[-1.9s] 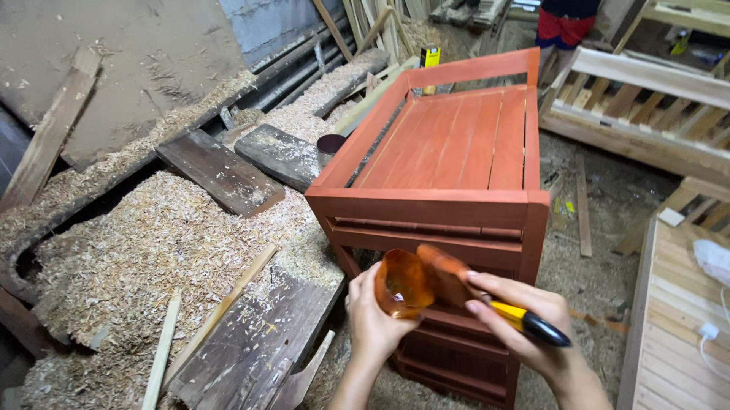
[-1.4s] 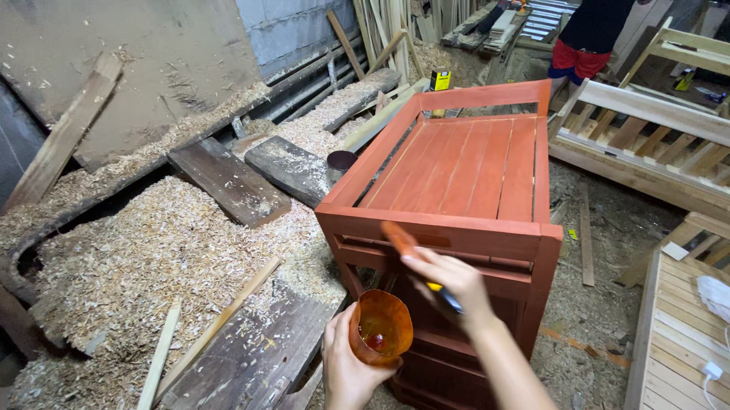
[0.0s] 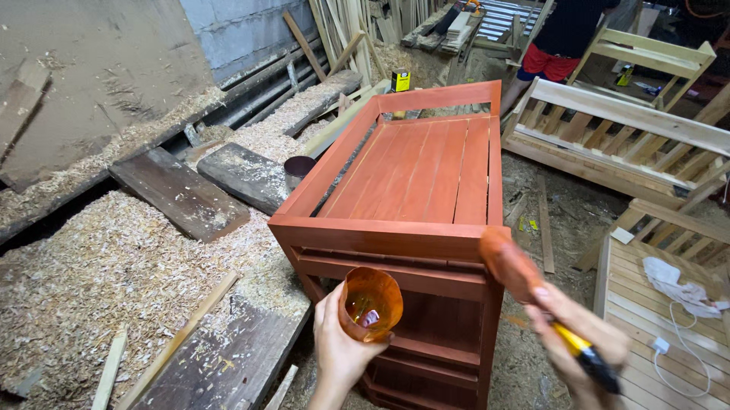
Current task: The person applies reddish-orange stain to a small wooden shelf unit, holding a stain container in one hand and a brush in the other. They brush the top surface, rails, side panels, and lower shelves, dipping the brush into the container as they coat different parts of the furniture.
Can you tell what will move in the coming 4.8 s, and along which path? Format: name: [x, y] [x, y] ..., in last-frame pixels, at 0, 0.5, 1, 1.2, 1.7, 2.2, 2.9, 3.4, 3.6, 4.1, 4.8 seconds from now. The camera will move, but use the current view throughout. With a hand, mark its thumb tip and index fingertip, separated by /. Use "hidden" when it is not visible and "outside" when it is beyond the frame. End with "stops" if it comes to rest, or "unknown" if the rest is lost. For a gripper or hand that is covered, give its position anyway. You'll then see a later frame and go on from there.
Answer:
orange plastic stain cup: [370, 304] [367, 314] [397, 301] [412, 307] [410, 320] [399, 319] [348, 332] [359, 316] [354, 320] [311, 341] [314, 327]
cloth-wrapped brush with yellow and black handle: [547, 311] [424, 277] [618, 328] [566, 296] [537, 341] [542, 341] [380, 300] [534, 352] [501, 340] [352, 292] [413, 311]
left hand: [388, 337]/[346, 281] [386, 347]/[342, 288] [416, 336]/[372, 279] [430, 342]/[388, 284] [427, 356]/[384, 291] [417, 355]/[373, 295] [372, 363]/[322, 312] [383, 348]/[335, 298] [377, 351]/[327, 300] [336, 370]/[280, 323] [340, 356]/[284, 308]
right hand: [532, 305]/[545, 288] [415, 284]/[413, 262] [593, 322]/[608, 297] [557, 304]/[564, 280] [536, 353]/[521, 329] [537, 348]/[528, 323] [377, 306]/[372, 289] [523, 346]/[533, 330] [492, 337]/[497, 321] [350, 302]/[344, 282] [408, 314]/[407, 291]

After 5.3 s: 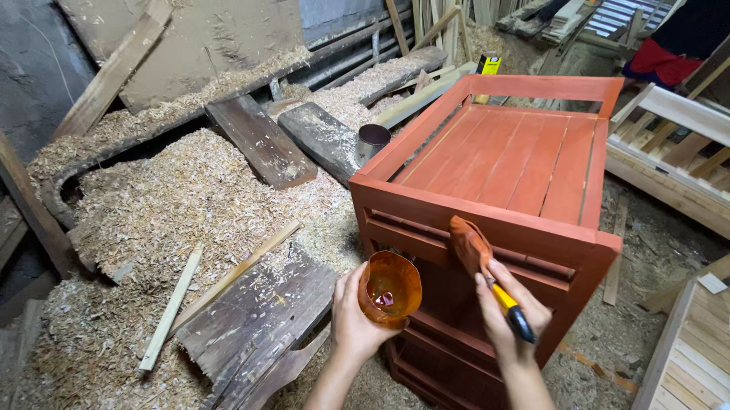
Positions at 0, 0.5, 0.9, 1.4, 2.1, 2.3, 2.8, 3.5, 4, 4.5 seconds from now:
orange plastic stain cup: [389, 289] [393, 293] [398, 282] [363, 281] [353, 273] [354, 273] [347, 285] [339, 289] [394, 270] [395, 274]
cloth-wrapped brush with yellow and black handle: [490, 279] [461, 306] [444, 300] [449, 246] [475, 257] [436, 237] [396, 212] [379, 230] [591, 320] [598, 305]
left hand: [405, 324]/[364, 261] [408, 315]/[372, 254] [416, 310]/[373, 250] [378, 311]/[334, 257] [373, 302]/[322, 250] [373, 303]/[322, 250] [366, 313]/[315, 262] [359, 319]/[308, 263] [411, 301]/[368, 246] [412, 305]/[368, 247]
right hand: [480, 276]/[495, 260] [444, 313]/[444, 285] [427, 305]/[424, 279] [439, 249]/[441, 229] [466, 251]/[473, 234] [428, 237]/[434, 218] [390, 217]/[391, 195] [382, 239]/[370, 219] [586, 335]/[600, 301] [583, 296]/[603, 281]

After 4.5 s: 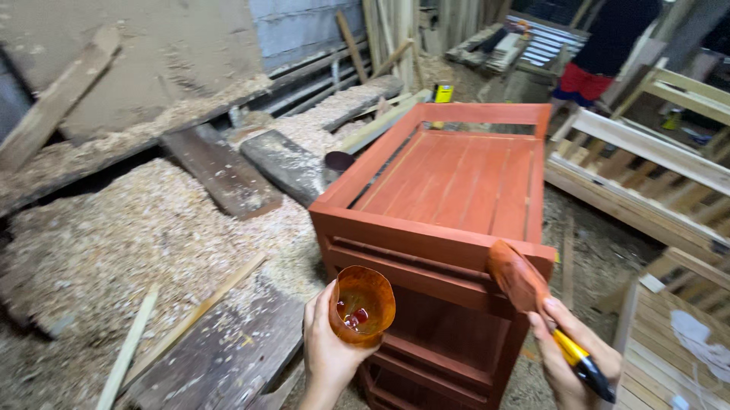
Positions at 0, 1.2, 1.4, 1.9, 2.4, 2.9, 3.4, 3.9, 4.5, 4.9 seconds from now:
orange plastic stain cup: [362, 305] [328, 296] [342, 299] [325, 284] [300, 305] [306, 286] [304, 297] [347, 279] [358, 282] [340, 285]
cloth-wrapped brush with yellow and black handle: [550, 322] [395, 288] [377, 298] [408, 249] [354, 173] [441, 175] [352, 185] [490, 226] [408, 194] [452, 199]
left hand: [381, 335]/[334, 279] [344, 319]/[296, 260] [350, 319]/[313, 259] [339, 316]/[290, 262] [318, 337]/[262, 279] [326, 318]/[273, 262] [322, 331]/[269, 274] [363, 314]/[316, 261] [377, 317]/[326, 260] [360, 318]/[308, 264]
right hand: [536, 314]/[552, 299] [390, 302]/[376, 271] [372, 313]/[353, 282] [399, 254]/[396, 223] [349, 162]/[362, 165] [431, 168]/[443, 168] [349, 184]/[352, 173] [478, 229]/[478, 211] [401, 186]/[404, 181] [443, 189]/[448, 187]

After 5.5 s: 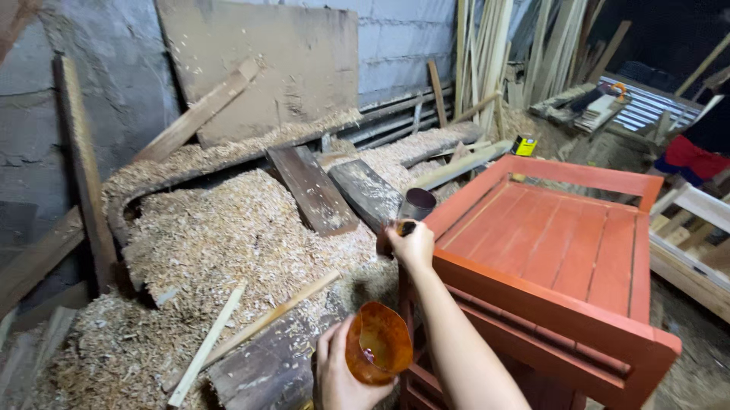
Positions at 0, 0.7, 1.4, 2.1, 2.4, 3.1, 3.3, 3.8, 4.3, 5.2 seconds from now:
orange plastic stain cup: [379, 343] [458, 348] [500, 360] [501, 354] [504, 359] [500, 359] [480, 354] [500, 361] [546, 385] outside
cloth-wrapped brush with yellow and black handle: [396, 233] [566, 281] [650, 318] outside [651, 337] outside outside outside outside outside
left hand: [392, 376]/[348, 305] [471, 389]/[431, 316] [513, 405]/[474, 325] [516, 400]/[476, 318] [516, 406]/[478, 326] [513, 404]/[473, 323] [492, 398]/[453, 319] [515, 406]/[479, 325] outside/[524, 342] outside/[588, 378]
right hand: [387, 228]/[396, 223] [557, 271]/[559, 266] [644, 309]/[642, 302] outside [639, 325]/[644, 311] outside outside/[703, 395] outside outside outside

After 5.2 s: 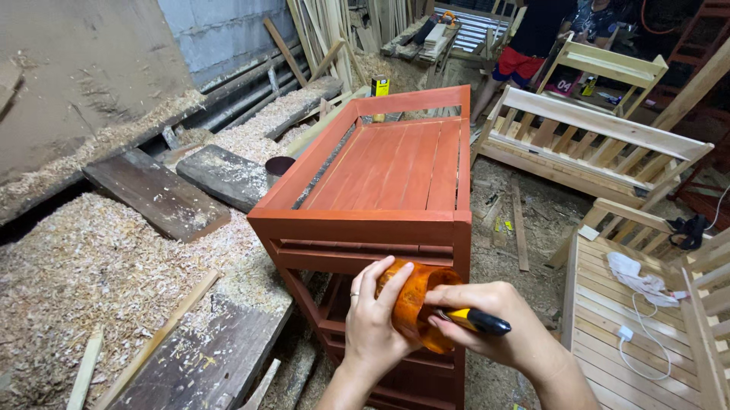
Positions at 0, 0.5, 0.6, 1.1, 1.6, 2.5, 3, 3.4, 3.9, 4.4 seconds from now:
orange plastic stain cup: [417, 303] [395, 309] [381, 309] [333, 333] [289, 350] [343, 321] [334, 322] [303, 333] [269, 350] [305, 318]
cloth-wrapped brush with yellow and black handle: [451, 313] [529, 318] [525, 316] [438, 314] [297, 279] [422, 279] [453, 287] [377, 285] [280, 259] [417, 267]
left hand: [421, 323]/[408, 264] [404, 338]/[369, 278] [395, 338]/[355, 281] [352, 360]/[304, 309] [311, 377]/[254, 329] [363, 347]/[312, 300] [354, 348]/[304, 301] [331, 359]/[273, 312] [293, 373]/[230, 328] [327, 341]/[272, 298]
right hand: [437, 324]/[428, 299] [517, 325]/[509, 299] [512, 320]/[508, 294] [431, 322]/[426, 302] [299, 291]/[287, 273] [433, 299]/[404, 274] [457, 304]/[431, 278] [383, 299]/[361, 281] [287, 275]/[268, 260] [413, 278]/[409, 258]

